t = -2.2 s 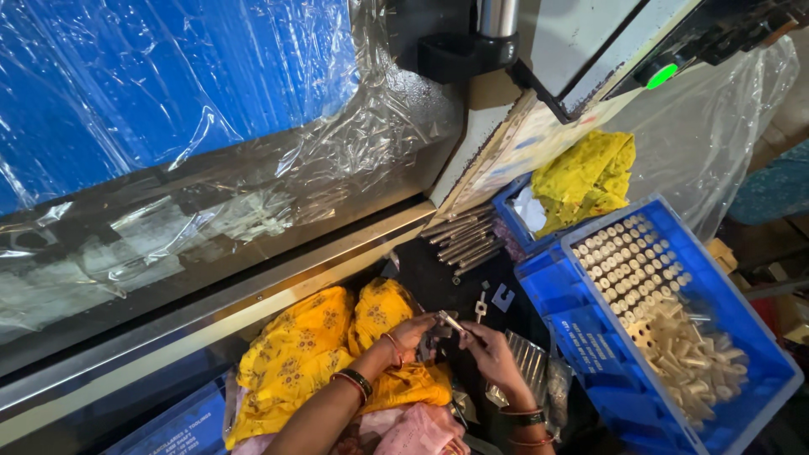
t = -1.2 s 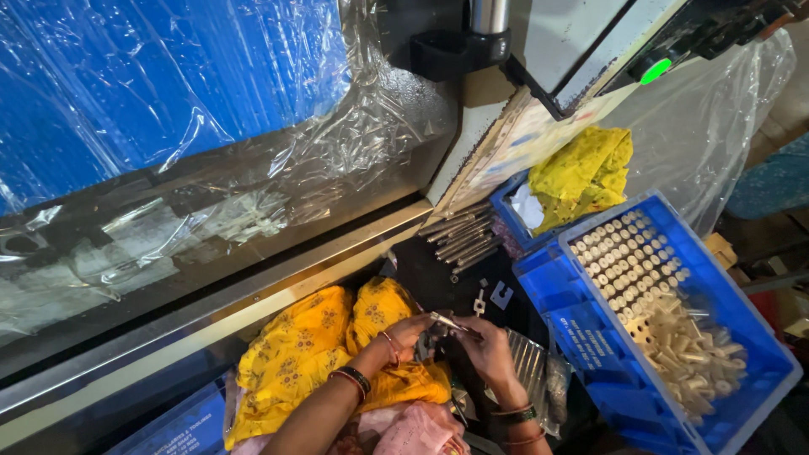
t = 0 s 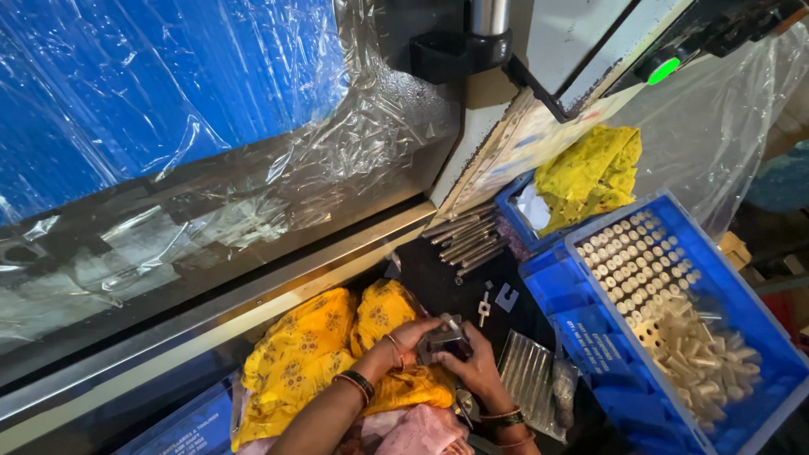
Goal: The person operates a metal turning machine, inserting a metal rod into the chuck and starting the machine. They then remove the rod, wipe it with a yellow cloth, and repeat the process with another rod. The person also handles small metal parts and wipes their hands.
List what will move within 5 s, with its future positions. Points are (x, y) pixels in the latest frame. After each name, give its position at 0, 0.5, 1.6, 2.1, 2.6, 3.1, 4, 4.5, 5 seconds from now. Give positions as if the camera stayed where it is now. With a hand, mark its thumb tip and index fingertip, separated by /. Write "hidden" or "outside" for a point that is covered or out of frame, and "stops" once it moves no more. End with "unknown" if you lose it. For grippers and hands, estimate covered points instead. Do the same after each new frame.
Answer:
shiny metal rod: (458, 331) (530, 309) (507, 302) (483, 315) (493, 337) (482, 310) (456, 335) stops
dark metal gauge plates: (440, 343) (430, 338) (428, 343) (431, 352) stops
U-shaped metal snap gauge: (507, 298) (507, 298) (475, 317) (452, 326) (452, 323) (454, 329) (448, 329) (444, 332) (442, 342)
left hand: (439, 318)/(446, 330) (432, 304)/(444, 318) (433, 310)/(438, 321) (445, 325)/(453, 327) (446, 326)/(449, 325) (448, 332)/(453, 332) (444, 355)/(450, 313) (448, 352)/(454, 321) (447, 325)/(453, 334)
right hand: (438, 354)/(447, 335) (504, 308)/(511, 329) (480, 314)/(494, 317) (454, 327)/(472, 331) (499, 340)/(499, 330) (478, 318)/(473, 307) (438, 337)/(450, 332) (432, 335)/(444, 334) (454, 342)/(449, 336)

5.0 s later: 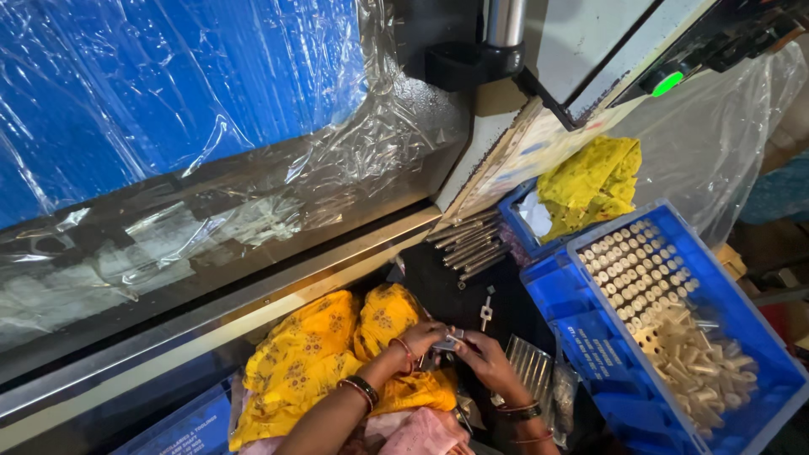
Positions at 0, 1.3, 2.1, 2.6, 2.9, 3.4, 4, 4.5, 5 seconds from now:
shiny metal rod: (458, 340) (565, 326) (680, 346) (673, 341) (671, 337) (663, 337) hidden hidden hidden
U-shaped metal snap gauge: (445, 344) (529, 321) (520, 310) stops
left hand: (449, 328)/(455, 336) (537, 323)/(526, 315) (645, 349)/(650, 320) (646, 348)/(638, 323) (645, 347)/(661, 307) (642, 348)/(661, 298) (638, 349)/(655, 300) (610, 339)/(639, 307) (503, 319)/(514, 298)
right hand: (457, 344)/(452, 338) (569, 348)/(572, 324) (696, 341)/(703, 344) (681, 338)/(688, 337) (678, 336)/(682, 334) (670, 336)/(677, 331) (670, 337)/(676, 335) (671, 340)/(674, 338) (517, 346)/(506, 319)

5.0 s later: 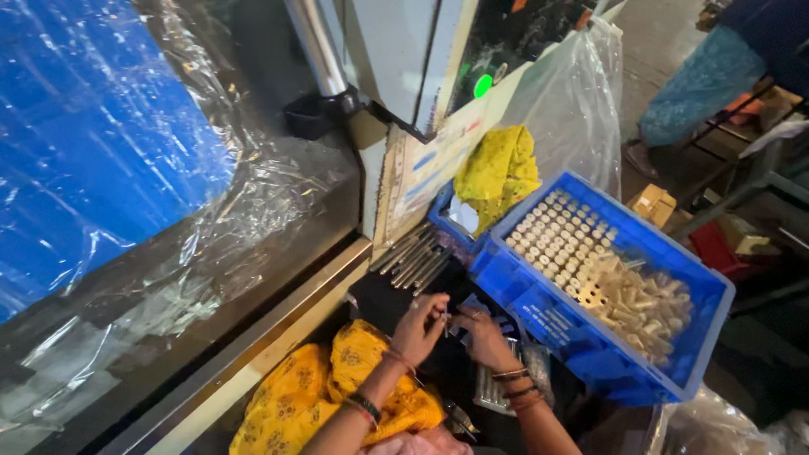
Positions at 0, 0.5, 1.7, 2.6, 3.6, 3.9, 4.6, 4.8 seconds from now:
shiny metal rod: (431, 278) (431, 278) (440, 288) (440, 326) hidden hidden (456, 341) (461, 354)
left hand: (442, 319)/(445, 297) (431, 345)/(431, 327) (428, 341)/(415, 325) (424, 344)/(396, 343) (382, 314)/(397, 332) stops
right hand: (472, 339)/(454, 317) (473, 326)/(483, 299) (452, 292)/(443, 282) (463, 325)/(448, 321) (447, 310)/(448, 310) (448, 317)/(449, 315) (461, 337)/(459, 329) (452, 308)/(449, 297)

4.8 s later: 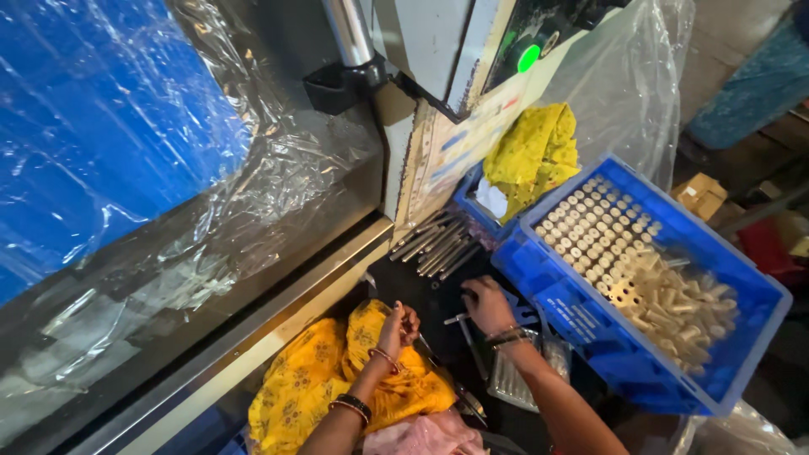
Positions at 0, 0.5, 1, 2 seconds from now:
left hand: (397, 301)/(410, 318) (390, 300)/(406, 316) (433, 303)/(445, 303) (405, 289)/(421, 288)
right hand: (468, 300)/(466, 289) (435, 292)/(432, 286) (461, 287)/(456, 291) (487, 218)/(494, 217)

